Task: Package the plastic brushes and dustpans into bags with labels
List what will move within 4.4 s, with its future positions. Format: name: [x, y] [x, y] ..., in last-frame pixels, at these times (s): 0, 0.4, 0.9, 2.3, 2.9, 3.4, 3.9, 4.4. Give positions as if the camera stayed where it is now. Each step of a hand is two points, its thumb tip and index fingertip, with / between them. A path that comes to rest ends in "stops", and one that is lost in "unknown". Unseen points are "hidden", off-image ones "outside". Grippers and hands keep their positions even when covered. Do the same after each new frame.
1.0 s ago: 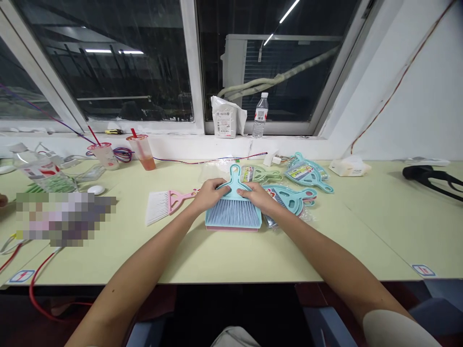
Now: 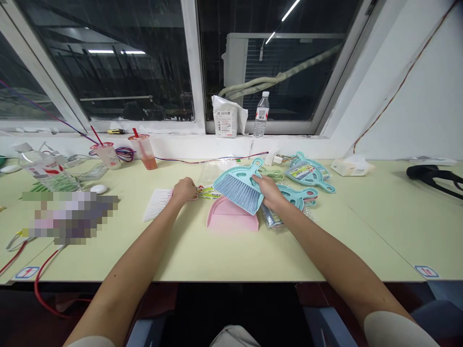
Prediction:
blue brush and dustpan set: [241, 186] [241, 186] [239, 186] [236, 187] [221, 178] [193, 173] stops
yellow paper label: [205, 191] [200, 176] [236, 191] [235, 190] [214, 178] [189, 173] stops
left hand: [198, 191]/[196, 191] [188, 167]/[189, 165] [223, 176]/[219, 173] [214, 173]/[217, 179] [205, 175]/[206, 172] [179, 173]/[179, 170] [182, 176]/[183, 173] [181, 177]/[183, 174]
right hand: [250, 176]/[251, 177] [251, 176]/[250, 177] [247, 181]/[246, 181] [249, 180]/[247, 181] [250, 173]/[244, 180] [235, 171]/[236, 166] [224, 170]/[229, 165] [230, 165]/[233, 160]

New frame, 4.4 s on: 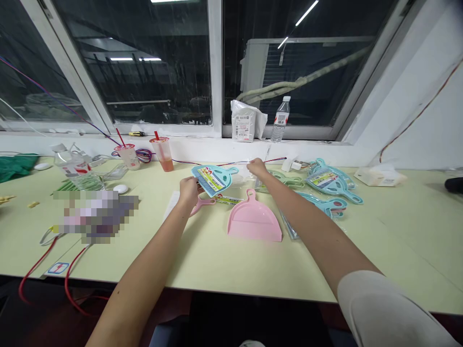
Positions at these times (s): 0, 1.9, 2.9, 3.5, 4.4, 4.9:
blue brush and dustpan set: [213, 179] [245, 183] [247, 183] [246, 182] [249, 180] [255, 187]
yellow paper label: [210, 179] [235, 183] [236, 185] [234, 184] [236, 177] [245, 181]
clear plastic bag: [245, 176] [273, 185] [271, 194] [270, 192] [258, 202] [259, 210]
left hand: [201, 180]/[203, 177] [224, 179]/[227, 180] [227, 180]/[229, 180] [227, 181]/[230, 181] [241, 189]/[240, 191] [245, 193]/[240, 191]
right hand: [248, 169]/[250, 164] [271, 178]/[268, 170] [277, 172]/[272, 163] [276, 174]/[270, 168] [272, 191]/[272, 181] [276, 205]/[278, 195]

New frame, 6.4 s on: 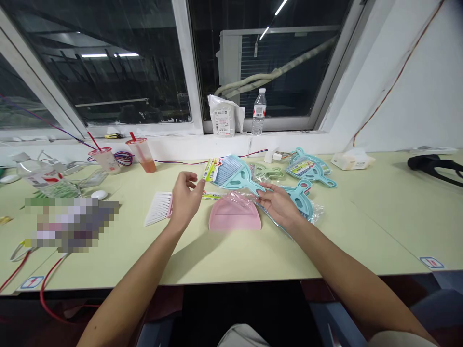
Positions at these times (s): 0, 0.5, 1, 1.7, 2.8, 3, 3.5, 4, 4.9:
blue brush and dustpan set: [233, 173] [233, 172] [234, 172] [224, 189] [226, 190] [225, 190] [224, 190] [228, 186] [236, 177]
yellow paper label: [212, 170] [212, 169] [213, 171] [213, 188] [213, 190] [213, 190] [216, 190] [218, 186] [225, 175]
clear plastic bag: [237, 200] [235, 200] [234, 199] [236, 207] [237, 209] [236, 209] [236, 210] [234, 203] [234, 193]
left hand: [203, 181]/[197, 177] [217, 189]/[216, 192] [200, 180]/[197, 181] [214, 180]/[208, 172] [217, 196]/[218, 177] [218, 197]/[219, 179] [210, 181]/[211, 174] [213, 188]/[215, 188] [212, 185]/[209, 178]
right hand: [256, 193]/[261, 185] [256, 193]/[261, 186] [257, 193]/[262, 185] [256, 195]/[257, 185] [255, 196]/[256, 186] [255, 196]/[256, 187] [256, 195]/[257, 186] [258, 190]/[265, 183] [265, 186]/[267, 180]

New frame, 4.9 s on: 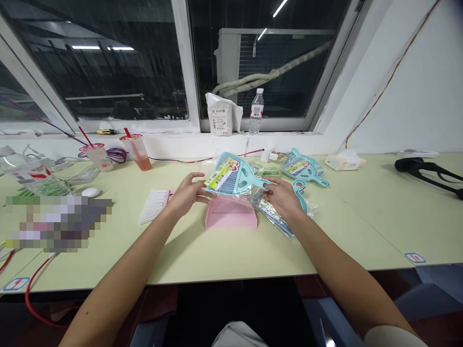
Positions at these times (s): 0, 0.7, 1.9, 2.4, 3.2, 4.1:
blue brush and dustpan set: [233, 175] [231, 182] [229, 183] [231, 181] [231, 192] [235, 173]
yellow paper label: [222, 173] [225, 183] [224, 182] [226, 181] [226, 192] [230, 171]
clear plastic bag: [231, 192] [231, 195] [229, 196] [229, 194] [224, 196] [230, 175]
left hand: [210, 183]/[206, 176] [216, 192]/[218, 184] [210, 186]/[211, 178] [209, 187]/[207, 182] [205, 182]/[203, 181] [197, 168]/[203, 176]

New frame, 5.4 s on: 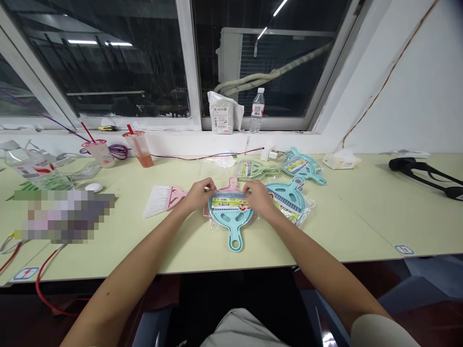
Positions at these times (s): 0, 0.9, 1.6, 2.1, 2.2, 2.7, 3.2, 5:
blue brush and dustpan set: [231, 212] [231, 216] [229, 217] [227, 218] [227, 218] [229, 216] [228, 214] [259, 161]
yellow paper label: [231, 202] [230, 206] [228, 208] [226, 208] [227, 208] [225, 208] [224, 207] [256, 158]
clear plastic bag: [231, 210] [229, 215] [227, 216] [225, 217] [225, 217] [226, 215] [225, 212] [256, 162]
left hand: [213, 191]/[213, 191] [220, 209]/[228, 210] [219, 207]/[229, 208] [221, 208]/[220, 213] [221, 208]/[220, 212] [213, 205]/[212, 208] [203, 207]/[206, 211] [212, 202]/[219, 204]
right hand: [250, 194]/[244, 195] [243, 201]/[240, 203] [240, 196]/[243, 196] [231, 204]/[230, 206] [233, 203]/[232, 204] [240, 198]/[241, 196] [246, 201]/[240, 195] [276, 168]/[279, 165]

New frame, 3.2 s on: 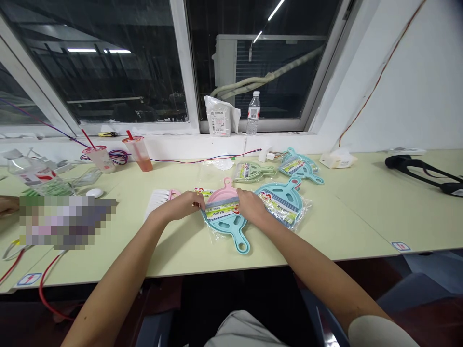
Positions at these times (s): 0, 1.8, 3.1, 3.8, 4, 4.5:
blue brush and dustpan set: [226, 216] [256, 163] [225, 194] [228, 206] stops
yellow paper label: [223, 209] [253, 160] [221, 193] [221, 203] stops
clear plastic bag: [224, 214] [253, 164] [222, 194] [224, 205] stops
left hand: [202, 209]/[205, 214] [211, 204]/[218, 206] [207, 180]/[208, 180] [217, 188]/[219, 185] [216, 190]/[213, 185] [210, 192]/[212, 192]
right hand: [244, 203]/[239, 196] [273, 169]/[276, 166] [248, 202]/[250, 201] [228, 186]/[218, 182] [226, 184]/[217, 184] [221, 184]/[218, 184]

